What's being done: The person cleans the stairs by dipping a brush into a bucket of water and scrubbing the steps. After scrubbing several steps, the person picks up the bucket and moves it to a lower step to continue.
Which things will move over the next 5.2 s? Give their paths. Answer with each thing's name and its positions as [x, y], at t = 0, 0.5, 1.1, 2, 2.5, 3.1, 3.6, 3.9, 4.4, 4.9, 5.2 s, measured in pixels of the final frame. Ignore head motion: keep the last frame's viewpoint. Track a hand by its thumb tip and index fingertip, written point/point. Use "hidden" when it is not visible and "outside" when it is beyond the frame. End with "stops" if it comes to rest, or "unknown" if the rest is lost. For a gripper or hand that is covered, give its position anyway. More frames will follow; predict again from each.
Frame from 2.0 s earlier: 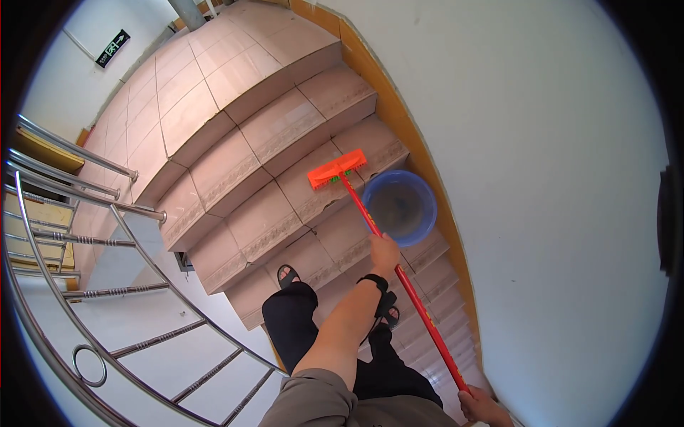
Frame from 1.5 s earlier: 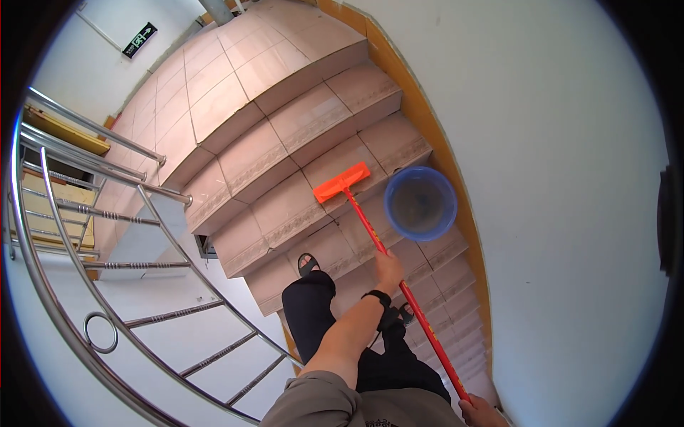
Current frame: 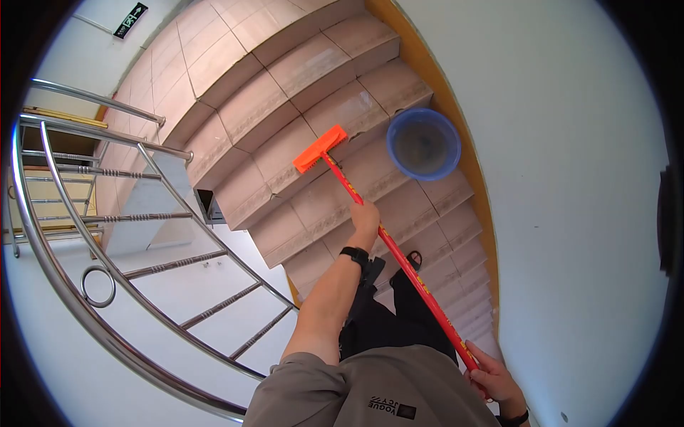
orange scrub brush with long red handle: [395, 251] [361, 254] [339, 240] [320, 233] [344, 278] [335, 255] [325, 239] [333, 251] [354, 281] [348, 255] [336, 239]
left hand: [367, 199]/[366, 203] [348, 208]/[344, 212] [331, 193]/[322, 190] [309, 179]/[301, 179] [335, 228]/[321, 223] [329, 208]/[318, 204] [310, 180]/[301, 179] [316, 192]/[308, 190] [341, 226]/[332, 224] [334, 201]/[326, 199] [322, 179]/[312, 178]
right hand: [473, 373]/[469, 346] [425, 386]/[428, 360] [394, 373]/[399, 340] [360, 361]/[370, 327] [395, 408]/[400, 382] [384, 390]/[392, 361] [363, 358]/[371, 325] [379, 370]/[385, 337] [405, 407]/[411, 378] [397, 388]/[404, 357] [373, 361]/[381, 327]

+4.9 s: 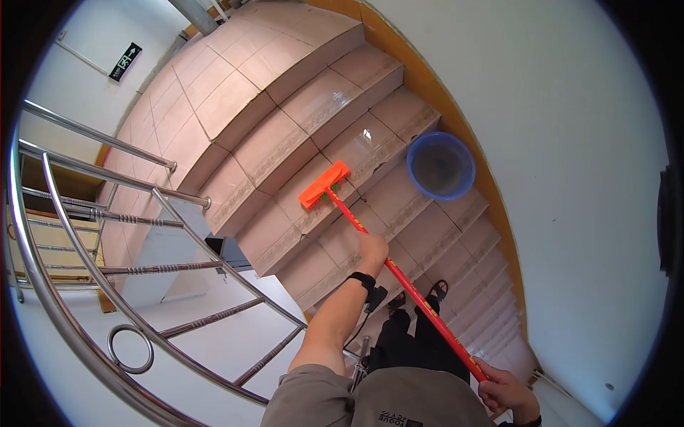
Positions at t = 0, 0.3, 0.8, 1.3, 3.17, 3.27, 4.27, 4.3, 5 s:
orange scrub brush with long red handle: [405, 282] [390, 269] [407, 285] [420, 308] [373, 285] [372, 286] [365, 295] [365, 296] [389, 324]
left hand: [374, 234]/[364, 233] [357, 215]/[345, 215] [377, 233]/[365, 232] [390, 258]/[375, 256] [338, 233]/[327, 233] [336, 234]/[324, 235] [331, 247]/[320, 247] [328, 245]/[316, 246] [362, 279]/[345, 279]
right hand: [482, 389]/[478, 361] [458, 370]/[455, 340] [479, 389]/[475, 361] [490, 408]/[487, 385] [452, 382]/[446, 350] [451, 382]/[445, 351] [446, 390]/[441, 360] [442, 389]/[437, 359] [476, 412]/[470, 389]

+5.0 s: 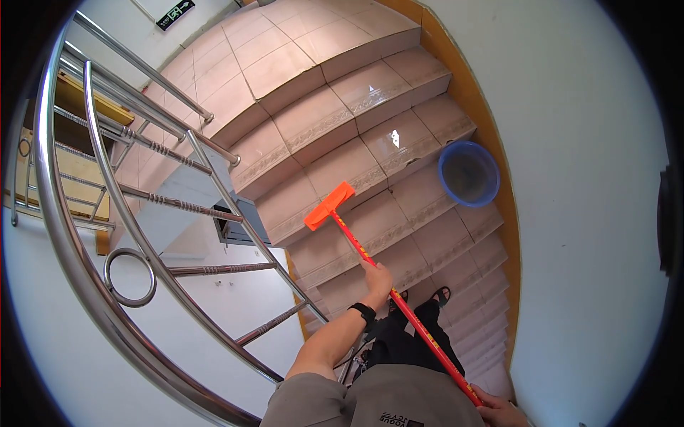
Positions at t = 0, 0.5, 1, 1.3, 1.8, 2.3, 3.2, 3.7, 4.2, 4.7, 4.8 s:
orange scrub brush with long red handle: [404, 307] [384, 275] [399, 293] [407, 308] [379, 273] [399, 303] [388, 292] [390, 300] [369, 282] [388, 306] [384, 301]
left hand: [380, 262]/[362, 260] [349, 222]/[337, 221] [372, 248]/[355, 243] [384, 267]/[367, 263] [346, 220]/[333, 218] [375, 260]/[357, 256] [357, 244]/[343, 242] [361, 257]/[344, 255] [332, 234]/[319, 233] [359, 265]/[344, 263] [353, 260]/[340, 259]
right hand: [479, 407]/[475, 383] [449, 374]/[447, 344] [472, 396]/[469, 370] [481, 409]/[479, 391] [445, 371]/[442, 341] [470, 404]/[469, 380] [461, 387]/[456, 361] [472, 397]/[467, 373] [446, 370]/[440, 343] [473, 400]/[468, 376] [468, 395]/[462, 371]

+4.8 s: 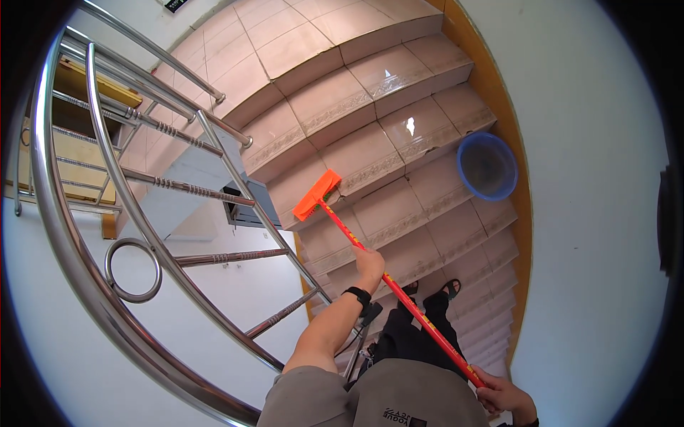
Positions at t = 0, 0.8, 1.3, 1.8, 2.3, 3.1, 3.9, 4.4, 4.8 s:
orange scrub brush with long red handle: [400, 294] [386, 286] [392, 298] [372, 285] [402, 296] [404, 292] [380, 281] [392, 287] [370, 273]
left hand: [368, 249]/[355, 247] [347, 233]/[338, 233] [356, 253]/[347, 252] [327, 235]/[321, 235] [364, 250]/[353, 250] [371, 249]/[356, 248] [342, 233]/[332, 233] [356, 242]/[344, 242] [329, 223]/[321, 224]
right hand: [477, 394]/[473, 369] [462, 372]/[456, 345] [476, 389]/[470, 364] [453, 364]/[446, 336] [487, 385]/[481, 358] [488, 387]/[483, 362] [463, 367]/[456, 340] [478, 376]/[473, 351] [446, 356]/[440, 326]

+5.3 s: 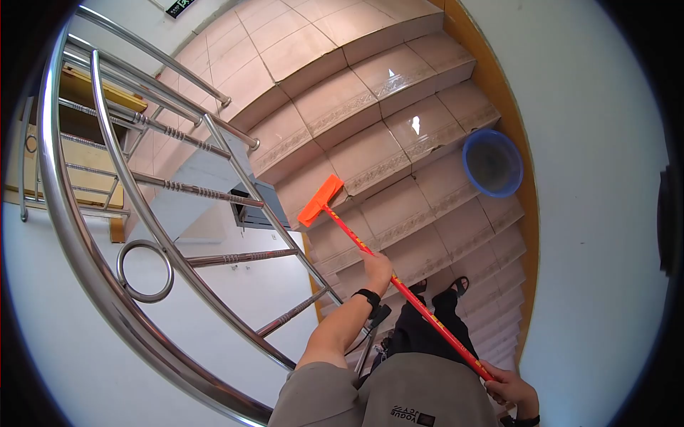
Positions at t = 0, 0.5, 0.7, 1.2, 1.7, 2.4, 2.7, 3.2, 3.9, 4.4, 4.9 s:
orange scrub brush with long red handle: [408, 294] [386, 278] [396, 281] [422, 296] [414, 265] [440, 290] [438, 271] [433, 258] [470, 264] [482, 255] [474, 231]
left hand: [377, 250]/[363, 250] [347, 229]/[338, 228] [359, 232]/[348, 230] [398, 251]/[380, 247] [382, 210]/[370, 208] [420, 242]/[400, 236] [414, 220]/[398, 214] [399, 196]/[389, 196] [437, 219]/[425, 216] [451, 219]/[444, 218] [451, 195]/[452, 203]
right hand: [486, 387]/[482, 363] [461, 361]/[456, 333] [471, 368]/[466, 341] [488, 402]/[489, 377] [475, 371]/[475, 342] [492, 409]/[494, 383] [491, 388]/[491, 361] [484, 361]/[485, 334] [529, 351]/[527, 361] [540, 326]/[537, 334] [539, 323]/[535, 326]

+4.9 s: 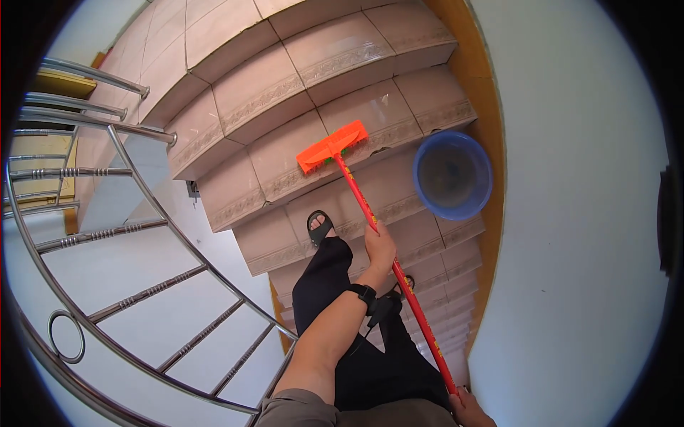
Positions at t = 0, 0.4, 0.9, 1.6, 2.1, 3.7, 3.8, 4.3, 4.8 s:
orange scrub brush with long red handle: [400, 274] [386, 242] [414, 280] [414, 254] [420, 270] [445, 270] [445, 269] [452, 247] [455, 264]
left hand: [380, 222]/[381, 231] [361, 180]/[364, 191] [394, 225]/[392, 232] [392, 197]/[389, 206] [400, 202]/[399, 210] [431, 205]/[424, 210] [432, 205]/[425, 211] [437, 167]/[433, 177] [446, 198]/[439, 205]
right hand: [451, 395]/[451, 390] [442, 367]/[444, 371] [463, 392]/[459, 391] [460, 375]/[459, 378] [454, 386]/[455, 388] [467, 389]/[462, 397] [467, 390]/[462, 399] [465, 361]/[462, 370] [469, 385]/[464, 394]

